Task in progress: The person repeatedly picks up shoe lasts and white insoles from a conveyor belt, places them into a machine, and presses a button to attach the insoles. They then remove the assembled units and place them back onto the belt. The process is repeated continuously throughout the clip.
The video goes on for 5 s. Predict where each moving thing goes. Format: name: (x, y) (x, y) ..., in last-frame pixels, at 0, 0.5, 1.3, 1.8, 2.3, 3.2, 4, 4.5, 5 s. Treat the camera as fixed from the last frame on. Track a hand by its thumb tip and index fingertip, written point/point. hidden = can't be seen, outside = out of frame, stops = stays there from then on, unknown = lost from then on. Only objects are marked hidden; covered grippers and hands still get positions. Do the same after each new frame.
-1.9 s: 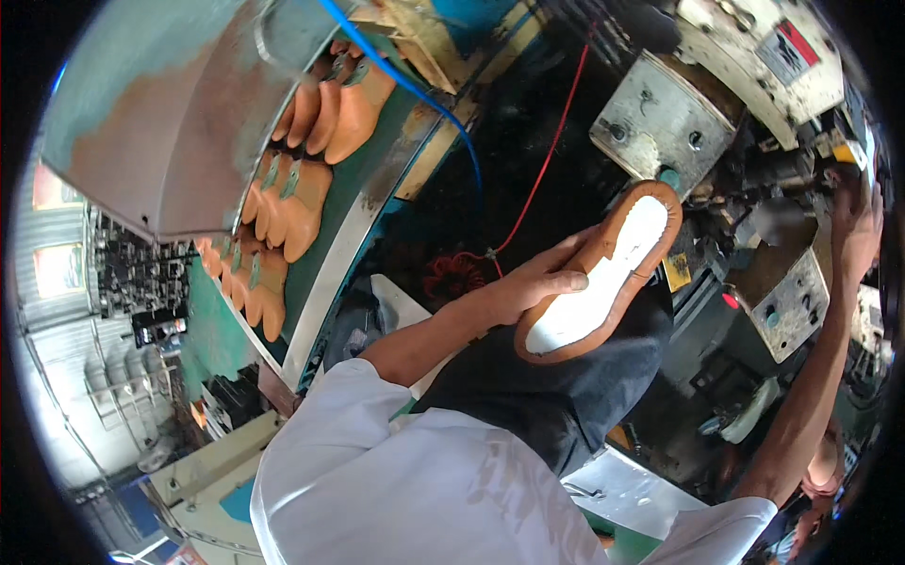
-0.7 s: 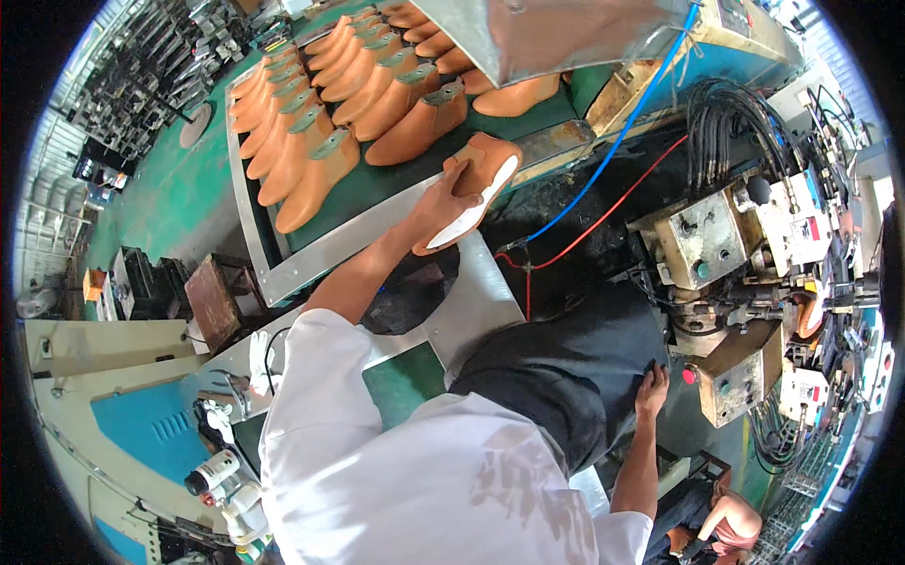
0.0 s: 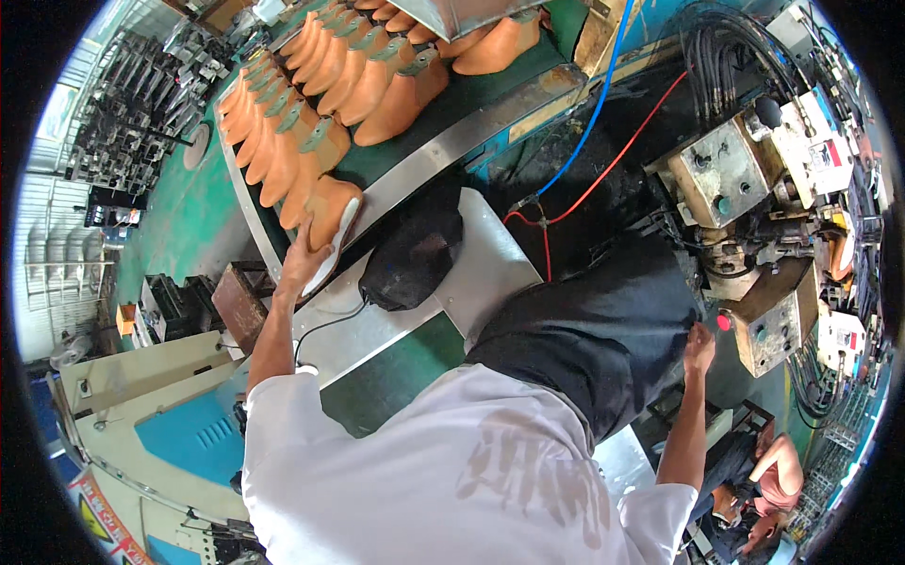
tan shoe on last with white insole: hidden hidden hidden hidden (410, 492) (543, 536) (624, 386) (640, 376) (646, 366)
left hand: (319, 250)/(299, 217) (377, 246)/(363, 238) (406, 230)/(389, 232) (462, 185)/(447, 174) (669, 395)/(674, 395) (668, 459)/(675, 465) (695, 356)/(699, 353) (700, 346)/(695, 342) (696, 329)/(693, 327)
right hand: (687, 321)/(687, 319) (679, 321)/(682, 315) (673, 326)/(677, 318) (670, 392)/(680, 384) (392, 526)/(389, 525) (548, 538)/(537, 531) (680, 378)/(688, 372) (629, 392)/(672, 391) (614, 398)/(667, 377)

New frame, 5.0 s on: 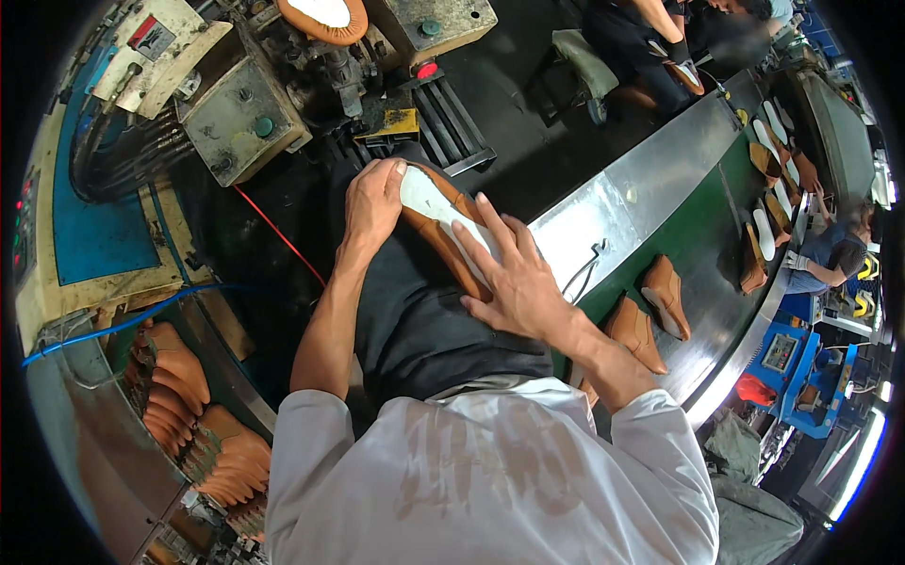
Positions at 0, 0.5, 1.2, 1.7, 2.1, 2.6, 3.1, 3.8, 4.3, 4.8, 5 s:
tan shoe on last with white insole: (322, 16) (322, 16) outside (216, 172) (256, 220) (270, 209) (242, 286) (385, 548) (416, 500) stops
tan shoe on last with white insole: (450, 233) (445, 223) outside outside outside outside outside stops
tan shoe on last with white insole: (536, 434) (536, 434) (536, 434) (536, 434) (536, 434) (536, 434) (536, 434) (536, 434) (536, 434) (529, 437) (516, 446)
left hand: (401, 165)/(402, 164) (400, 160)/(399, 161) (285, 2)/(292, 4) (186, 228)/(255, 177) (229, 254)/(289, 216) (256, 232)/(297, 207) (232, 287)/(243, 263) (372, 544)/(365, 554) (415, 506)/(410, 511) (513, 466)/(514, 455) (497, 472)/(504, 468)
right hand: (475, 300)/(450, 234) (473, 303)/(441, 253) (411, 58)/outside (317, 40)/outside (302, 58)/(291, 4) outside outside (403, 72)/(399, 72) (363, 88)/(355, 82) (378, 113)/(374, 111) (373, 119)/(369, 119)

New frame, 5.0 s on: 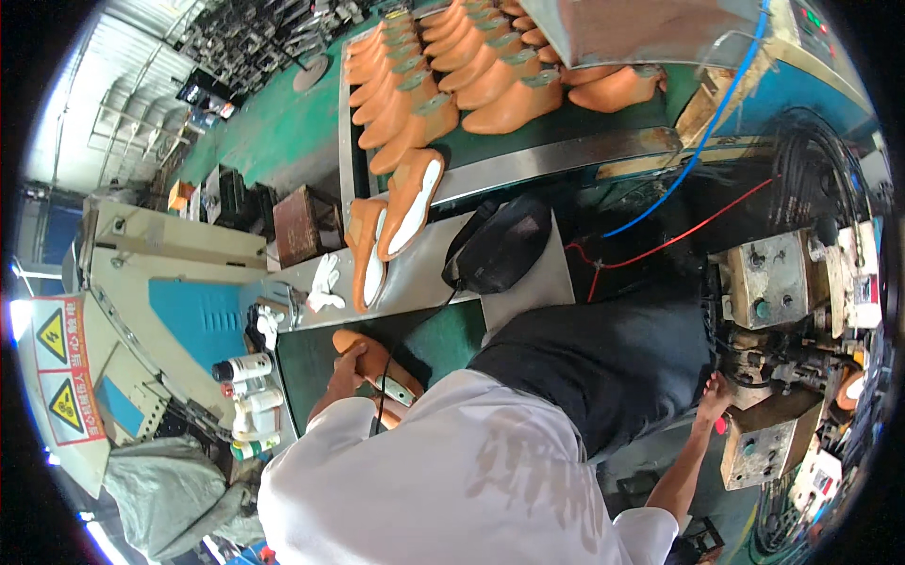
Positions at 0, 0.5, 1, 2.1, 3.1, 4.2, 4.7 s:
tan shoe on last with white insole: (851, 388) (851, 388) (851, 388) (851, 388) (822, 412) (745, 318) (720, 309)
tan shoe on last with white insole: (376, 364) (347, 245) (731, 372) (675, 383) (742, 484) (827, 417) (825, 412)
left hand: (364, 343)/(361, 346) (352, 247)/(342, 218) (657, 364)/(682, 381) (695, 325)/(704, 321) (815, 379)/(811, 370) (701, 267)/(696, 286) (680, 263)/(678, 278)
right hand: (715, 377)/(715, 371) (673, 326)/(664, 311) (694, 364)/(705, 344) (645, 386)/(667, 378) (674, 473)/(708, 473) (795, 404)/(817, 409) (791, 398)/(815, 401)

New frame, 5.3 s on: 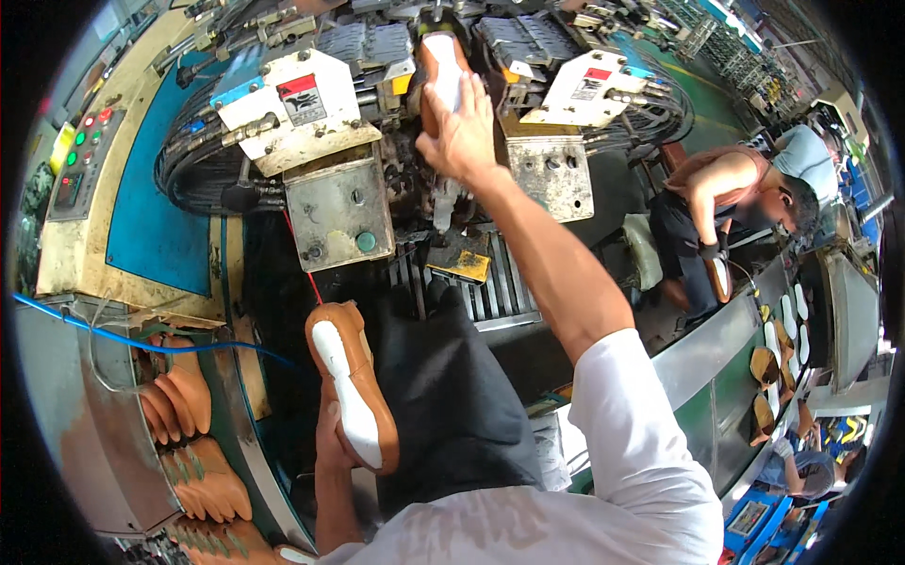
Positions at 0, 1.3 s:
tan shoe on last with white insole: (352, 387) outside
tan shoe on last with white insole: (445, 88) (462, 53)
left hand: (332, 404)/(335, 375) outside
right hand: (423, 139)/(429, 85) (440, 257)/(432, 241)

